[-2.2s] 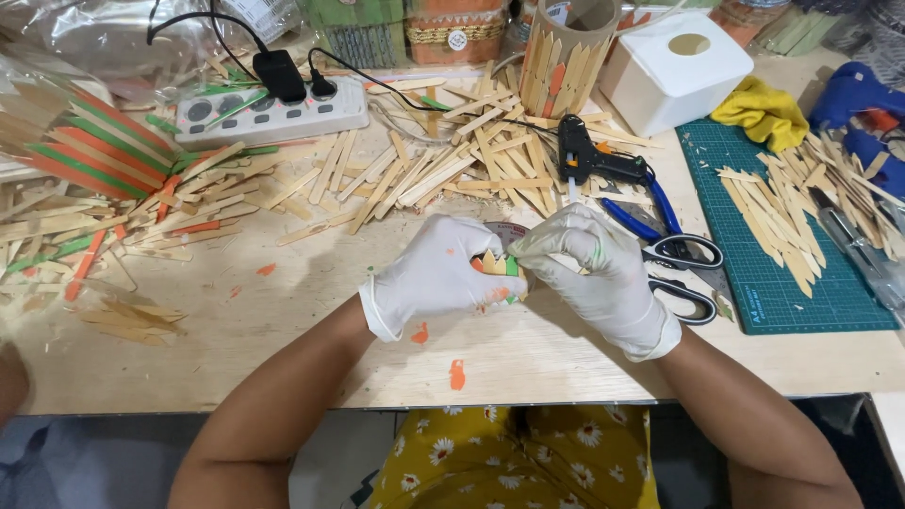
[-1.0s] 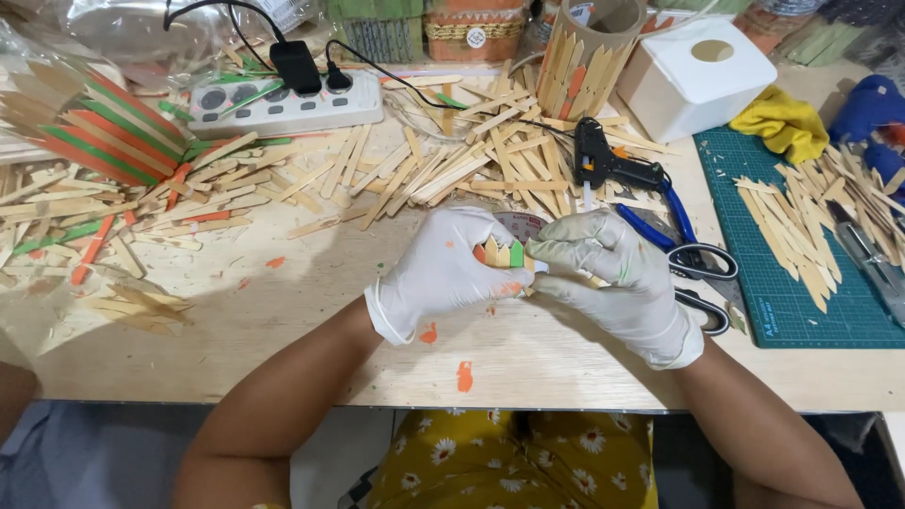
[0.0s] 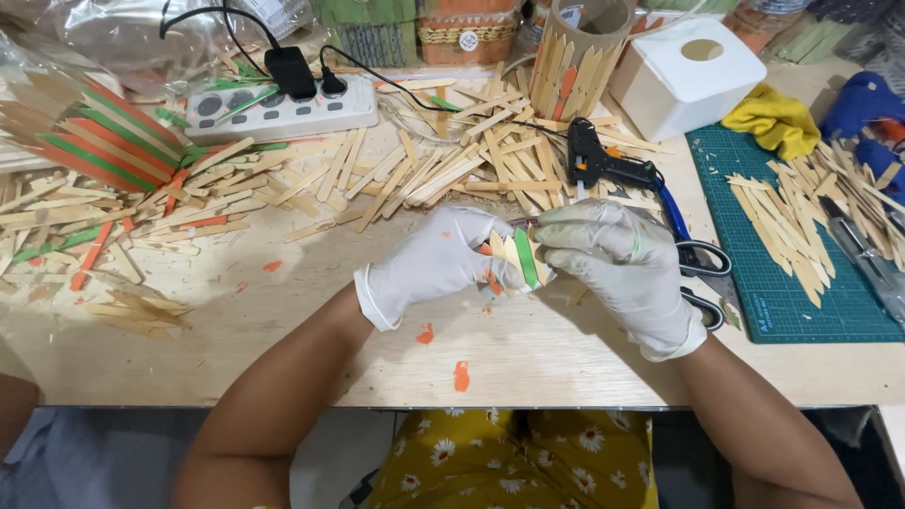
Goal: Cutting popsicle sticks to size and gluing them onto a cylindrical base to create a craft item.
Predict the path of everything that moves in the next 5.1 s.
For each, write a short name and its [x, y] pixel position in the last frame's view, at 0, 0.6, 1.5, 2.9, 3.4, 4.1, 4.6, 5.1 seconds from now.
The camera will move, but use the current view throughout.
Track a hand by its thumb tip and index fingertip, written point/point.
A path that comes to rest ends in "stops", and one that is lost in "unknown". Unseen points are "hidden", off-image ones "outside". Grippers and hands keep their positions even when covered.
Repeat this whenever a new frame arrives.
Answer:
tape roll base with colored sticks: [519, 254] [516, 250] [453, 227] [455, 248] stops
black hot glue gun: [600, 158] [600, 158] [600, 158] [592, 150] [630, 137] [583, 194] [572, 205] [564, 204]
left hand: [537, 291]/[535, 263] [520, 305]/[523, 266] [474, 280]/[473, 235] [482, 194]/[487, 176] [478, 188]/[474, 173] [487, 199]/[485, 185] [487, 205]/[485, 198] [483, 206]/[481, 201]
right hand: [537, 254]/[544, 234] [534, 268]/[533, 254] [579, 286]/[561, 277] [608, 181]/[597, 129] [636, 169]/[633, 132] [561, 215]/[561, 197] [557, 229]/[556, 212] [556, 226]/[553, 205]

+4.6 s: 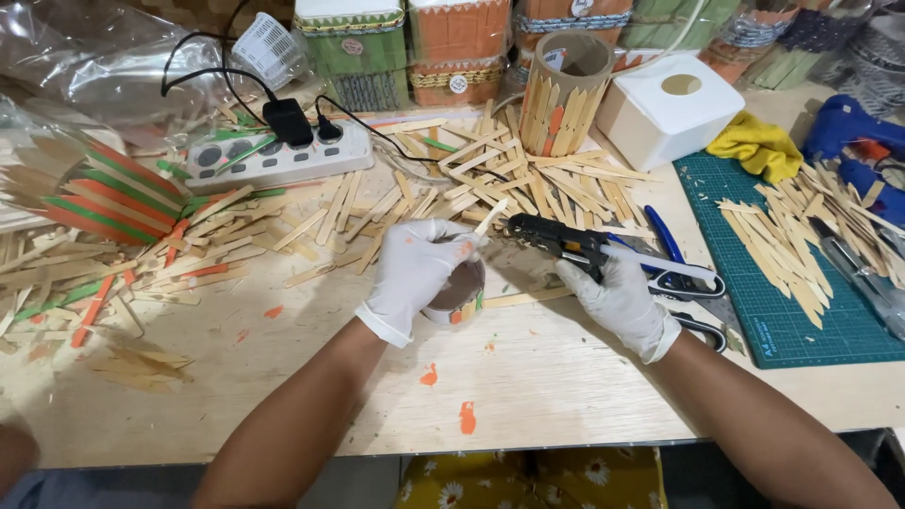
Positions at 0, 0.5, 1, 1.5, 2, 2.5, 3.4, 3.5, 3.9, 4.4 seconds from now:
short plain popsicle stick: [488, 221] [489, 224] [490, 227] [488, 227] [488, 227] [481, 232] [502, 239] [511, 256] [513, 284] [557, 233]
black hot glue gun: [563, 240] [555, 241] [557, 242] [555, 241] [555, 243] [540, 255] [574, 212] stops
left hand: [479, 247]/[476, 239] [476, 247]/[473, 241] [480, 247]/[475, 242] [478, 251]/[472, 245] [476, 253]/[472, 247] [475, 250]/[468, 248] [490, 270]/[486, 265] [494, 280]/[486, 275] [493, 317]/[491, 301] [446, 354]/[451, 305]
right hand: [550, 266]/[548, 248] [548, 264]/[545, 243] [542, 261]/[540, 247] [544, 266]/[544, 248] [547, 266]/[545, 250] [529, 274]/[543, 263] [579, 225]/[584, 184] [552, 256]/[562, 222] [537, 272]/[533, 272] [563, 243]/[563, 232]

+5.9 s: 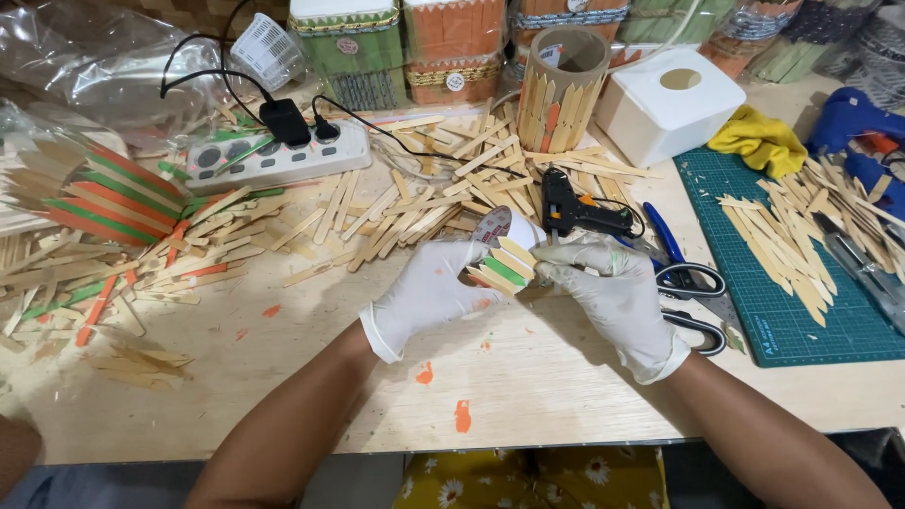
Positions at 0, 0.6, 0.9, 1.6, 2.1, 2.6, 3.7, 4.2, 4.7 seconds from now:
short plain popsicle stick: [518, 252] [515, 252] [512, 253] [518, 247] [519, 255] [520, 259] [504, 248] [518, 271] [520, 274]
left hand: [504, 304]/[509, 271] [505, 308]/[509, 272] [508, 309]/[511, 275] [516, 304]/[515, 267] [518, 308]/[516, 274] [533, 316]/[528, 289] [507, 290]/[517, 262] [522, 296]/[519, 267] [503, 270]/[494, 279]
right hand: [532, 272]/[537, 253] [525, 277]/[526, 258] [538, 273]/[524, 261] [573, 241]/[564, 223] [544, 267]/[557, 244] [544, 265]/[568, 254] [751, 150]/[775, 153] [529, 270]/[548, 244] [528, 271]/[563, 243]

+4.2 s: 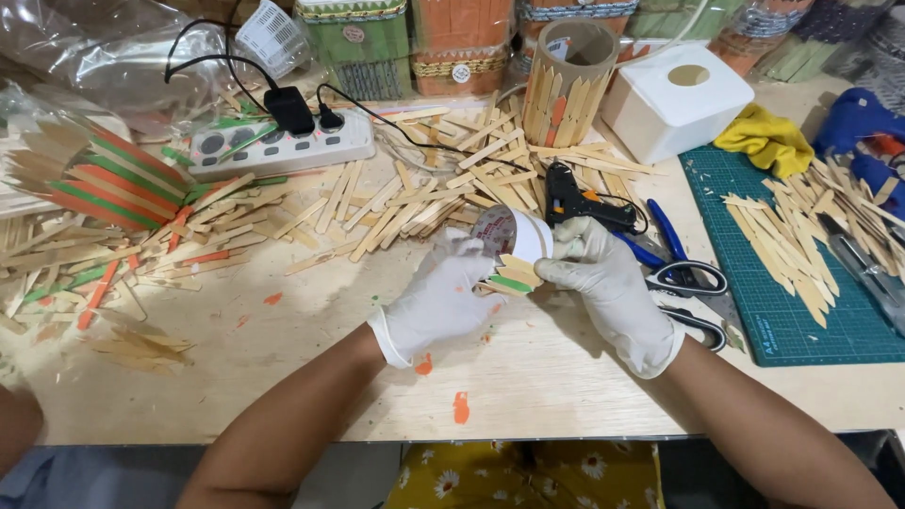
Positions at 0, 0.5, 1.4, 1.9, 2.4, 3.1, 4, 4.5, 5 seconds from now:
tape roll base with colored sticks: [512, 247] [524, 241] [522, 247] [514, 243] [484, 233] [449, 260] [459, 257] stops
short plain popsicle stick: [522, 264] [525, 266] [521, 261] [512, 271] [492, 253] [476, 279] stops
left hand: [525, 290]/[523, 261] [507, 263]/[497, 272] [516, 272]/[507, 266] [515, 276]/[502, 258] [489, 254]/[474, 241] [412, 271]/[423, 244] [448, 300]/[441, 276] [384, 260]/[389, 225] [367, 248]/[361, 188]
right hand: [533, 264]/[553, 238] [532, 265]/[568, 237] [534, 269]/[569, 247] [527, 275]/[577, 261] [520, 266]/[564, 244] [536, 260]/[545, 252] [456, 299]/[455, 289] [498, 281]/[499, 252] [548, 297]/[545, 283]

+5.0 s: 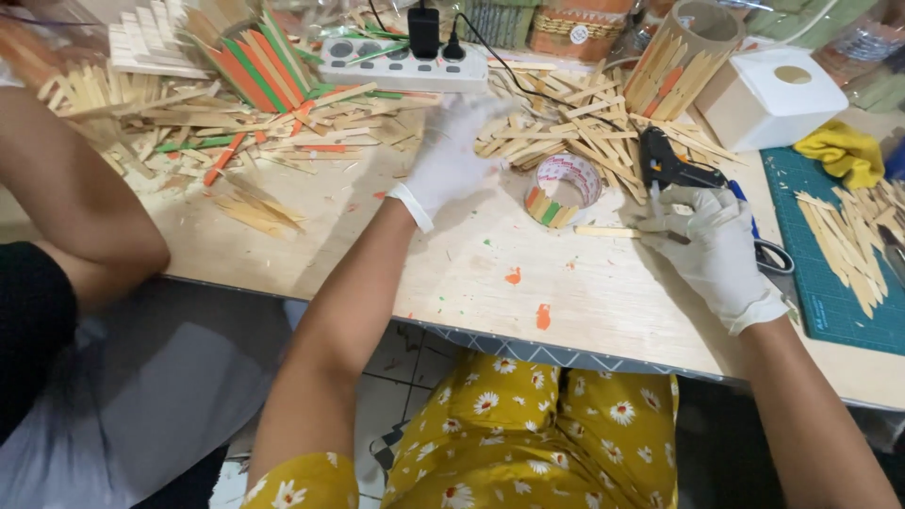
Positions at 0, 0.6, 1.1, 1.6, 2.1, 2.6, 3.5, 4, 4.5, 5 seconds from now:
orange popsicle stick: [223, 158] [223, 158] [223, 158] [260, 130] [603, 240] [652, 240] [652, 227] [650, 231] [636, 237] [647, 241]
black and white handled scissors: [761, 263] [761, 263] [761, 263] [761, 263] [761, 263] [761, 263] [711, 243] [706, 246] [778, 266] [684, 287]
left hand: [494, 159]/[509, 100] [501, 146]/[510, 115] [212, 149]/[210, 155] [254, 147]/[252, 140] [567, 247]/[572, 234] [642, 232]/[640, 163] [656, 236]/[645, 236] [658, 229]/[641, 255] [635, 233]/[642, 242] [650, 241]/[653, 233]

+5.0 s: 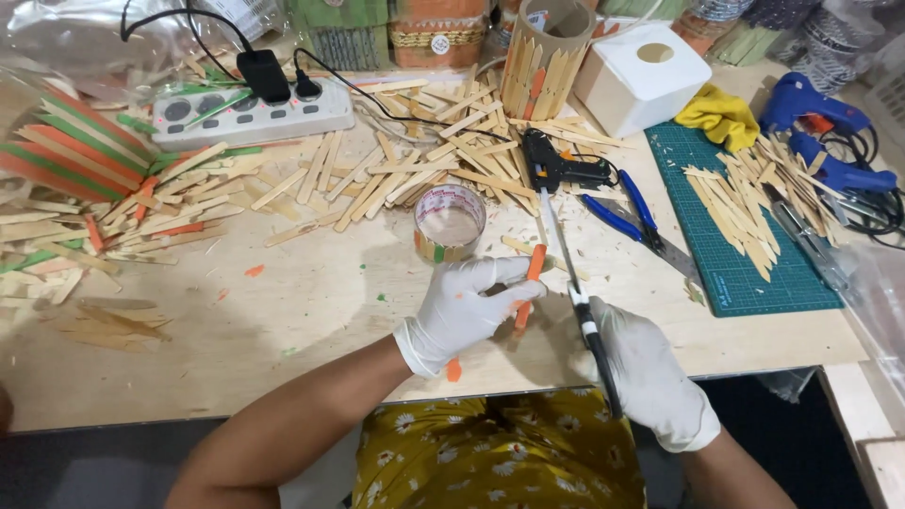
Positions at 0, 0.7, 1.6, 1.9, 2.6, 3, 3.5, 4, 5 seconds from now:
tape roll base with colored sticks: [448, 223] [448, 223] [448, 223] [448, 223] [448, 223] [448, 223] [448, 223] [448, 223] [471, 236]
orange popsicle stick: [529, 287] [521, 283] [519, 287] [509, 258] [505, 288] [507, 290] [508, 291] [510, 288] [588, 273]
black and white handled scissors: [584, 314] [560, 300] [556, 289] [583, 295] [542, 305] [540, 301] [541, 300] [560, 294] [677, 288]
left hand: [534, 285]/[535, 274] [522, 275]/[523, 255] [525, 277]/[523, 253] [506, 272]/[527, 268] [517, 274]/[517, 267] [520, 274]/[516, 265] [518, 274]/[517, 258] [513, 274]/[516, 258] [485, 284]/[473, 258]
right hand: [567, 348]/[591, 342] [547, 333]/[575, 334] [530, 344]/[558, 331] [572, 340]/[576, 342] [524, 339]/[533, 341] [526, 338]/[539, 339] [532, 338]/[544, 343] [534, 340]/[540, 345] [592, 311]/[614, 300]

